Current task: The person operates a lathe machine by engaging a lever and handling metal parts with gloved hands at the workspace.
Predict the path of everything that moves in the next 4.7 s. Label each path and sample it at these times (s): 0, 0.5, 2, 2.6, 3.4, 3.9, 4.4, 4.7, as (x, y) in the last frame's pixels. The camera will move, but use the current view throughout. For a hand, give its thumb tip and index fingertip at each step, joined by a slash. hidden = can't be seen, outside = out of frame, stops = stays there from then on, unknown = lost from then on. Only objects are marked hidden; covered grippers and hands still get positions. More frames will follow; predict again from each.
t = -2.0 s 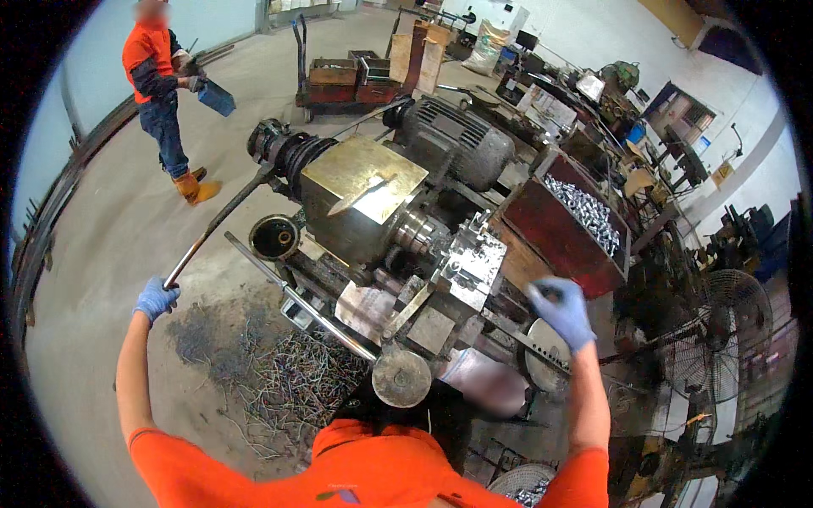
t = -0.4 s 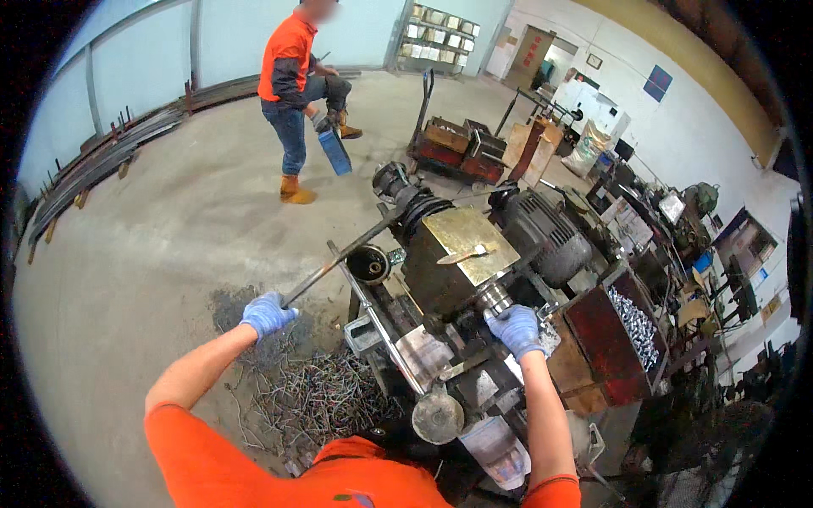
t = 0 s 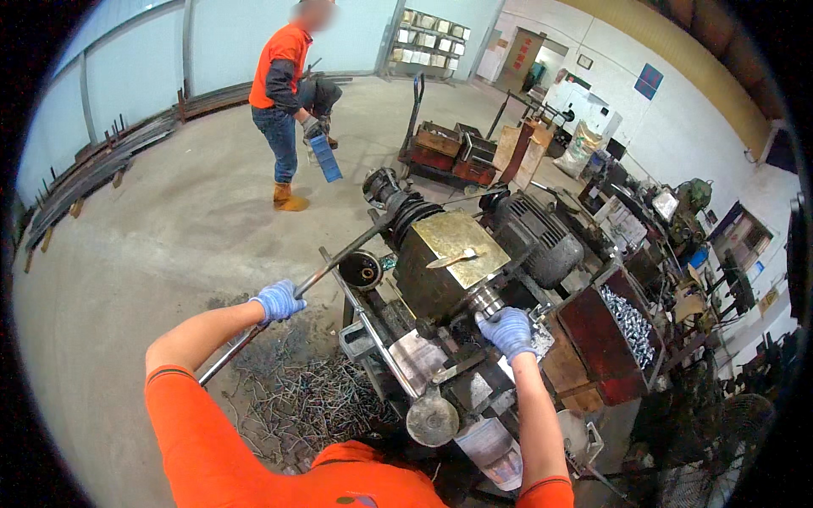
long curved clamping lever: (300, 291) (283, 294) (273, 291) (300, 278) (327, 257) (329, 255) (361, 262) (308, 296)
left hand: (304, 305)/(290, 308) (296, 289)/(291, 284) (273, 301)/(266, 301) (272, 303)/(266, 299) (290, 296)/(283, 298) (289, 291)/(288, 288) (346, 284)/(346, 262) (442, 265)/(442, 243)
right hand: (477, 316)/(495, 323) (473, 314)/(491, 315) (477, 316)/(495, 318) (468, 311)/(484, 316) (492, 319)/(503, 325) (618, 308)/(624, 307) (598, 460)/(600, 461) (555, 485)/(556, 487)

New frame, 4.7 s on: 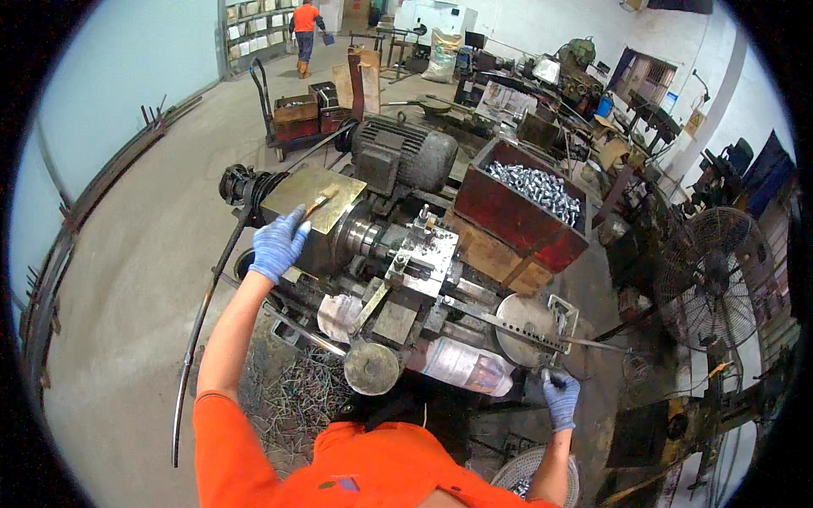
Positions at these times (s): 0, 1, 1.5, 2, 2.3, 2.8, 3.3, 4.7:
wooden-handled brush: (314, 207) (361, 269) (298, 200) (304, 202) stops
small shiny metal part: hidden hidden hidden hidden hidden (520, 407) (423, 369) (302, 407)
left hand: (307, 225)/(299, 205) (361, 274)/(358, 270) (283, 216)/(280, 205) (227, 218)/(226, 205) (224, 243)/(224, 232) (388, 319)/(385, 307) (418, 344)/(410, 351) (301, 418)/(294, 410)
right hand: (545, 374)/(548, 375) (529, 387)/(533, 385) (560, 415)/(562, 420) (527, 473)/(534, 481) (518, 470)/(528, 479) (516, 409)/(524, 400) (404, 373)/(410, 360) (307, 415)/(299, 412)

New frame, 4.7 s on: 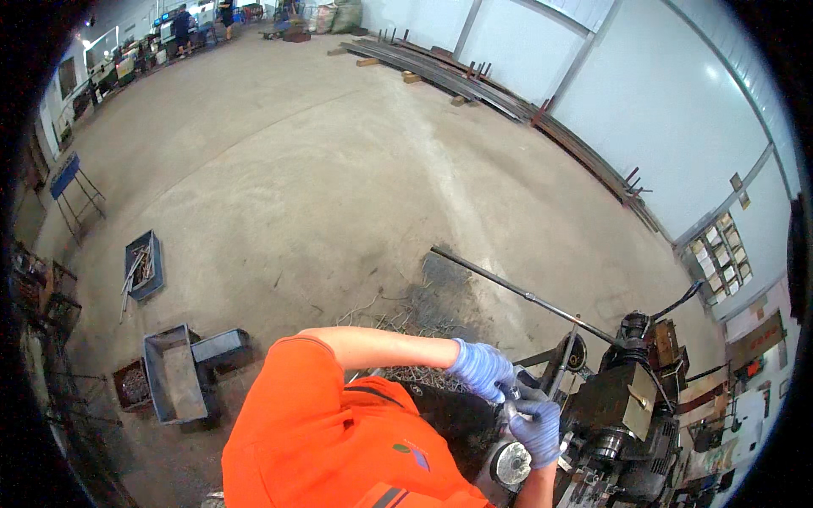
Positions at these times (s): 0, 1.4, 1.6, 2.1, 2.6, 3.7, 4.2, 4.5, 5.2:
long curved clamping lever: (523, 293) (539, 307) (544, 312) (557, 315) (566, 272) (581, 292) stops
cross-slide lever with round hub: (560, 368) (560, 368) (560, 368) (560, 368) (560, 368) (552, 385) stops
small shiny metal part: (512, 404) (597, 465) hidden hidden hidden hidden hidden hidden hidden
left hand: (503, 402)/(500, 392) (527, 312)/(523, 307) (520, 312)/(514, 309) (524, 307)/(523, 300) (548, 258)/(550, 257) (561, 338)/(560, 334) (569, 376)/(568, 371) stops
right hand: (508, 408)/(510, 401) (590, 461)/(589, 474) (586, 457)/(593, 465) (589, 445)/(587, 463) (595, 445)/(592, 463) outside outside outside outside

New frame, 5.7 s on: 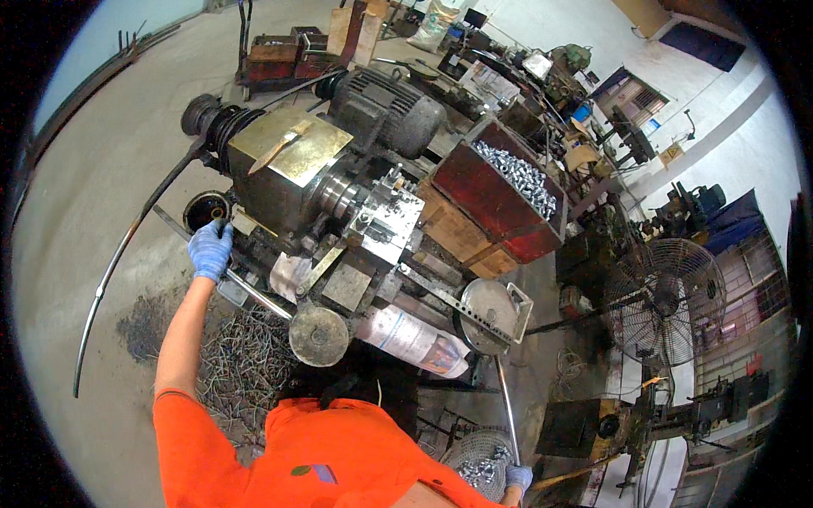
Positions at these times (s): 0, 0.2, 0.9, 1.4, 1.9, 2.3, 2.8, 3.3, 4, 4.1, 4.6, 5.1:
straight steel feed lever: (511, 415) (510, 415) (509, 418) (508, 417) (506, 417) (505, 417) (504, 420) (503, 420) (511, 418) (531, 410) (554, 345) (554, 345)
lathe tool carriage: (386, 221) (387, 220) (387, 221) (387, 221) (385, 220) (385, 220) (385, 221) (385, 221) (395, 218) (400, 220) (404, 226) (404, 226)
left hand: (228, 224)/(223, 225) (228, 223)/(222, 223) (229, 222)/(222, 221) (228, 222)/(221, 221) (227, 222)/(220, 220) (227, 223)/(222, 221) (226, 222)/(222, 219) (227, 221)/(222, 219) (224, 223)/(218, 221) (226, 227)/(219, 226) (186, 256)/(188, 255) (240, 281)/(232, 275)
right hand: (511, 467)/(520, 469) (509, 466)/(520, 470) (509, 467)/(516, 471) (507, 470)/(514, 474) (502, 468)/(512, 472) (503, 470)/(512, 475) (502, 466)/(510, 469) (500, 471)/(511, 468) (501, 407)/(512, 407) (519, 394)/(527, 397) (513, 349)/(534, 342) (477, 384)/(483, 389)

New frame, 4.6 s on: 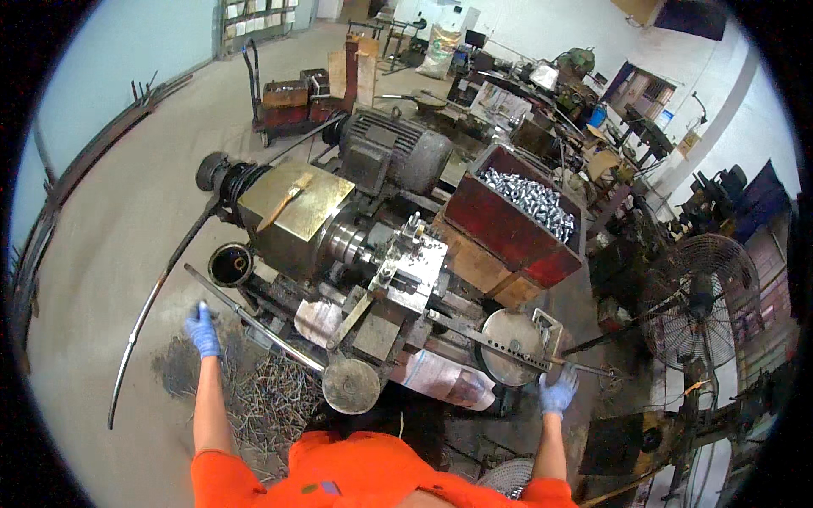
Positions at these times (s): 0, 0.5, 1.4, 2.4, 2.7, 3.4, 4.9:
long curved clamping lever: (146, 307) (146, 307) (142, 315) (189, 288) (167, 336) stops
wooden-handled brush: (285, 202) (285, 202) (285, 202) (285, 202) (285, 202) (243, 201) hidden
left hand: (215, 304)/(217, 302) (270, 326)/(263, 319) (139, 303)/(135, 306) (187, 330)/(172, 315) (238, 243)/(220, 217) (242, 214)/(239, 207) (228, 241)/(226, 235)
right hand: (546, 377)/(566, 368) (509, 415)/(516, 419) (354, 262)/(372, 253) (453, 223)/(471, 239) (511, 249)/(525, 238) (476, 380)/(482, 375) (559, 464)/(559, 471)

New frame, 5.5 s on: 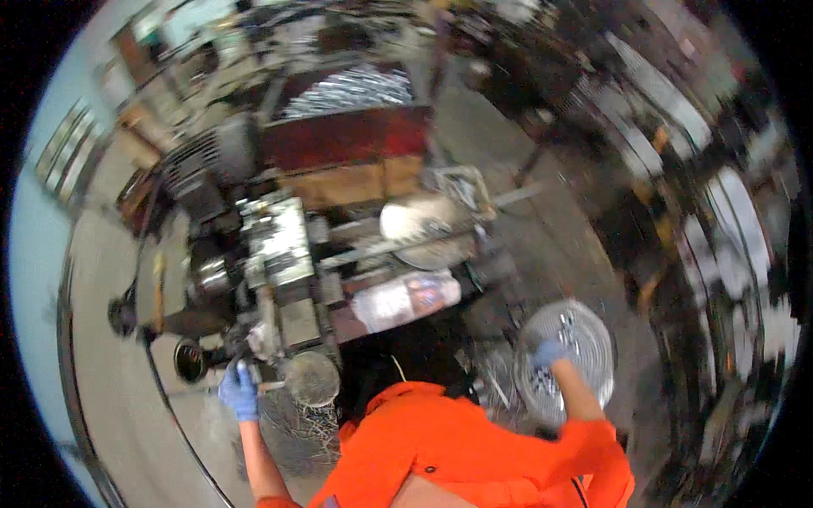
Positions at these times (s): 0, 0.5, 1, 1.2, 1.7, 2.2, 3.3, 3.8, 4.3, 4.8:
long curved clamping lever: (171, 413) (171, 413) (171, 413) (171, 413) (167, 442) (181, 423) (155, 423) (160, 435) (156, 443) (156, 443)
straight steel feed lever: (511, 197) (511, 197) (511, 197) (511, 197) (511, 197) (511, 197) (511, 197) (511, 197) (511, 197) (527, 191)
small shiny metal part: hidden (387, 321) (332, 350) (319, 349) hidden hidden hidden hidden hidden hidden
left hand: (243, 364)/(238, 358) (312, 324)/(312, 315) (317, 333)/(317, 331) (299, 339)/(300, 325) (185, 416)/(178, 411) (217, 462)/(225, 470) (172, 465)/(170, 464) (188, 461)/(187, 463) (255, 388)/(248, 387) (227, 398)/(223, 397)
right hand: (529, 354)/(540, 348) (381, 332)/(379, 314) (323, 363)/(326, 350) (309, 368)/(314, 354) (247, 305)/(258, 279) (243, 296)/(249, 273) (230, 298)/(245, 274) (231, 298)/(244, 278) (393, 245)/(406, 234) (510, 213)/(512, 186)

